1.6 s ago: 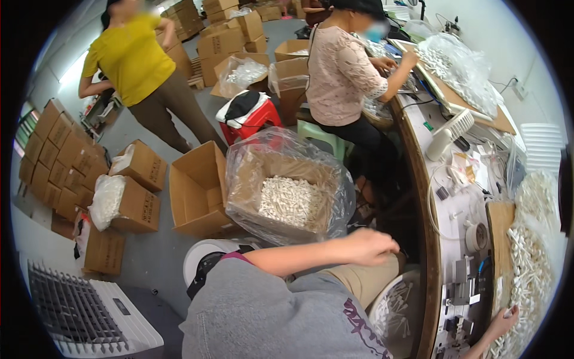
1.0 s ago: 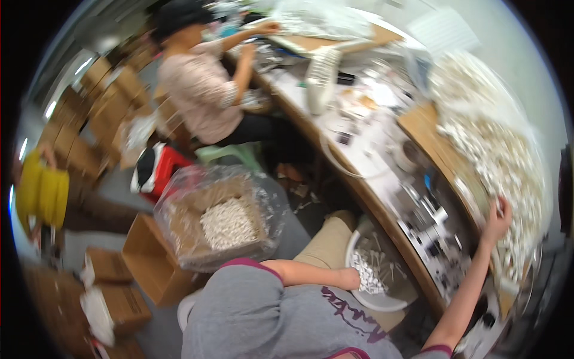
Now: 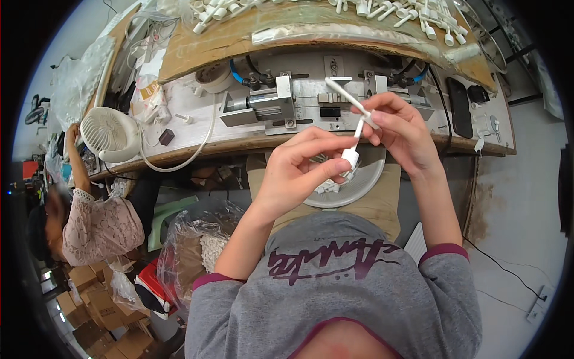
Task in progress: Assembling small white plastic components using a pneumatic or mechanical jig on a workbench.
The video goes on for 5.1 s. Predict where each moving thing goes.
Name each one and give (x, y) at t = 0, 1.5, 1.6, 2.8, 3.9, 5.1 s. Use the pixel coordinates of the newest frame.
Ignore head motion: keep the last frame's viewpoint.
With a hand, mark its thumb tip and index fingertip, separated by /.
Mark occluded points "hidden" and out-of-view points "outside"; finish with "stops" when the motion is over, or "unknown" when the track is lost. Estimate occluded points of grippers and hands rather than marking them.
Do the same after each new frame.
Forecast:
white plastic stem with cap: (351, 100) (353, 100) (348, 99) (341, 92) (334, 118) hidden
left hand: (345, 164)/(354, 143) (349, 159)/(343, 149) (348, 163)/(342, 150) (319, 149)/(315, 138) (293, 0)/outside (328, 135)/(330, 122)
right hand: (379, 114)/(368, 105) (354, 115)/(359, 97) (352, 115)/(356, 98) (337, 115)/(345, 92) (343, 140)/(340, 130) (361, 19)/(367, 2)

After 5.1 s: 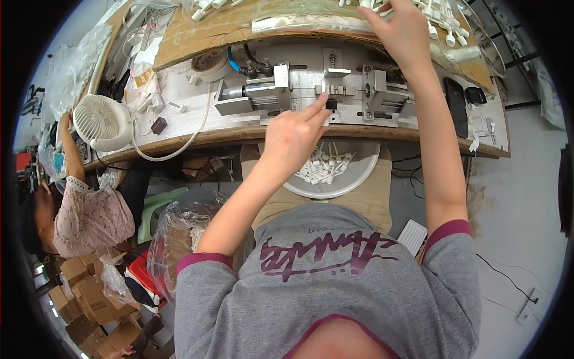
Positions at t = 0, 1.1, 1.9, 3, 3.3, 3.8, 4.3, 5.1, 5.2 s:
white plastic stem with cap: hidden hidden hidden hidden hidden hidden (362, 12) (328, 96) (326, 95)
left hand: (324, 127)/(326, 114) (347, 3)/outside (324, 106)/(324, 88) (323, 2)/outside (332, 8)/outside (329, 119)/(329, 104) (329, 125)/(331, 110) (347, 0)/outside (351, 3)/outside
right hand: (365, 14)/outside (337, 128)/(337, 115) (357, 61)/(362, 54) (335, 129)/(335, 116) (330, 123)/(333, 111) outside (355, 27)/(357, 15) (334, 121)/(333, 113) (332, 121)/(332, 113)

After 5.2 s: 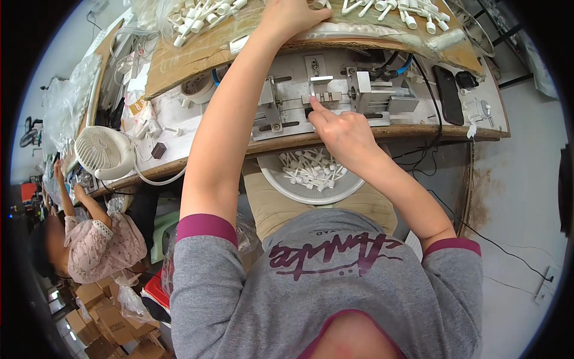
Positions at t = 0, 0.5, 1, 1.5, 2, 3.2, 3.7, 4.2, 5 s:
white plastic stem with cap: hidden (328, 65) (313, 103) (322, 113) hidden hidden hidden hidden hidden
white plastic stem with cap: hidden hidden hidden (306, 87) (291, 30) hidden hidden hidden hidden
left hand: (323, 7)/outside (329, 91)/(326, 73) (316, 131)/(318, 118) (328, 83)/(315, 63) (312, 35)/(301, 23) (332, 117)/(328, 116) (353, 157)/(351, 147) (319, 22)/(339, 35) (304, 36)/(312, 38)
right hand: (322, 128)/(321, 120) outside (329, 2)/outside outside (332, 15)/(352, 2) (365, 6)/(367, 1) (351, 4)/outside outside (353, 37)/(347, 14)

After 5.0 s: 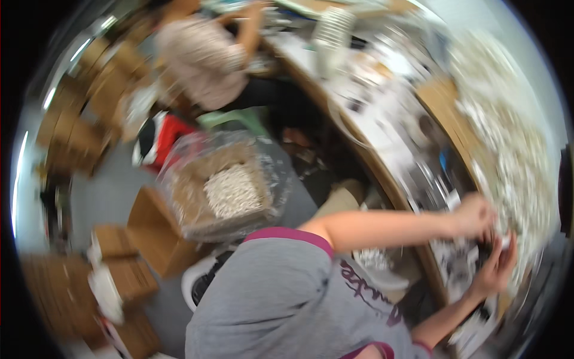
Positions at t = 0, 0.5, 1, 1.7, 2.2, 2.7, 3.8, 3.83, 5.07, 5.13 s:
white plastic stem with cap: (505, 242) (456, 252) (447, 233) hidden hidden hidden hidden hidden hidden hidden
white plastic stem with cap: hidden hidden (499, 214) (447, 235) (452, 233) hidden hidden hidden hidden hidden
white plastic stem with cap: hidden hidden hidden hidden (495, 239) (446, 234) hidden hidden hidden hidden
white plastic stem with cap: hidden hidden hidden hidden hidden hidden (501, 211) (503, 215) (448, 240) (450, 239)
left hand: (493, 215)/(492, 218) (504, 190)/(509, 187) (498, 225)/(504, 217) (428, 244)/(438, 241) (436, 246)/(445, 241) (496, 191)/(502, 184) (426, 244)/(436, 240) (427, 244)/(437, 240) (497, 211)/(506, 204) (487, 217)/(498, 210)
right hand: (500, 244)/(510, 234) (442, 262)/(452, 256) (430, 246)/(439, 241) (497, 209)/(503, 220) (483, 241)/(492, 240) (434, 252)/(438, 248) (495, 208)/(500, 207) (496, 212)/(501, 209) (444, 240)/(454, 237) (462, 235)/(474, 229)

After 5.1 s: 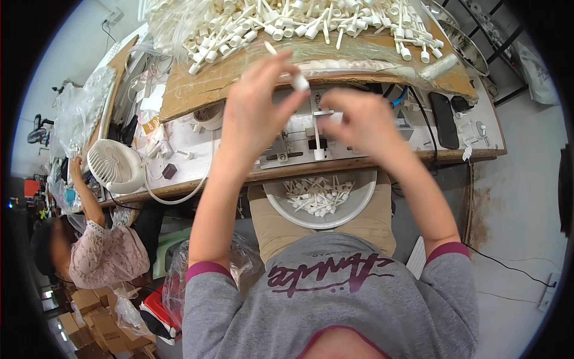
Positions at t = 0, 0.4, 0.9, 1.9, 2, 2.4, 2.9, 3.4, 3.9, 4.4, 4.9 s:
white plastic stem with cap: (289, 69) (318, 136) (318, 134) hidden hidden hidden hidden hidden hidden hidden hidden
white plastic stem with cap: hidden hidden hidden (325, 53) (324, 52) (335, 54) (326, 136) hidden hidden hidden hidden
white plastic stem with cap: hidden hidden hidden hidden hidden hidden (361, 90) (372, 107) (373, 98) (333, 111) (323, 115)
left hand: (302, 88)/(296, 70) (321, 165)/(321, 154) (320, 162)/(322, 149) (333, 88)/(327, 68) (331, 89)/(325, 70) (328, 84)/(317, 63) (325, 158)/(326, 143) (319, 163)/(318, 138) (337, 152)/(332, 149) (332, 150)/(322, 144) (297, 95)/(294, 97)
right hand: (321, 123)/(324, 103) (348, 31)/(342, 22) (352, 41)/(352, 25) (331, 53)/(336, 50) (331, 53)/(336, 50) (336, 49)/(331, 48) (364, 95)/(366, 92) (375, 120)/(365, 99) (365, 108)/(372, 96) (332, 124)/(341, 108) (321, 128)/(328, 109)

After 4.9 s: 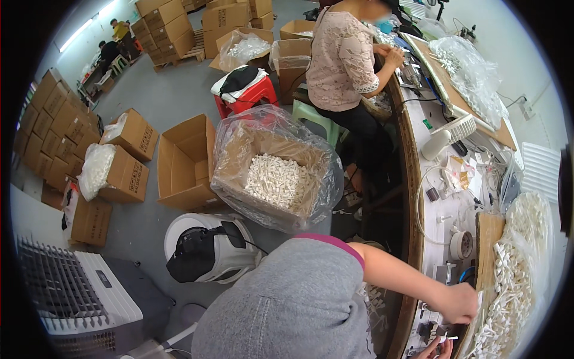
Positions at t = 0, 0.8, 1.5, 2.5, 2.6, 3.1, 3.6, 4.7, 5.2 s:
white plastic stem with cap: (447, 338) (423, 349) (425, 327) hidden hidden hidden hidden hidden hidden
white plastic stem with cap: hidden hidden (479, 329) (428, 326) (429, 326) (435, 337) hidden hidden hidden
white plastic stem with cap: hidden hidden hidden (474, 340) (475, 342) (451, 342) (427, 332) hidden hidden
white plastic stem with cap: hidden hidden hidden (474, 332) (475, 335) (437, 347) (470, 338) (428, 341) (425, 326)
white plastic stem with cap: hidden hidden hidden (468, 332) (468, 335) (433, 354) (471, 343) (431, 346) (429, 358)
left hand: (461, 323)/(460, 320) (474, 324)/(474, 324) (468, 333)/(478, 335) (411, 326)/(419, 329) (411, 327)/(419, 329) (446, 341)/(457, 337) (410, 331)/(420, 334) (421, 340)/(434, 341) (409, 328)/(418, 329)
right hand: (440, 337)/(448, 341) (417, 350)/(427, 351) (409, 331)/(419, 330) (468, 344)/(479, 338) (469, 346)/(480, 340) (446, 346)/(456, 344) (468, 348)/(471, 346) (430, 350)/(443, 346) outside/(442, 355)

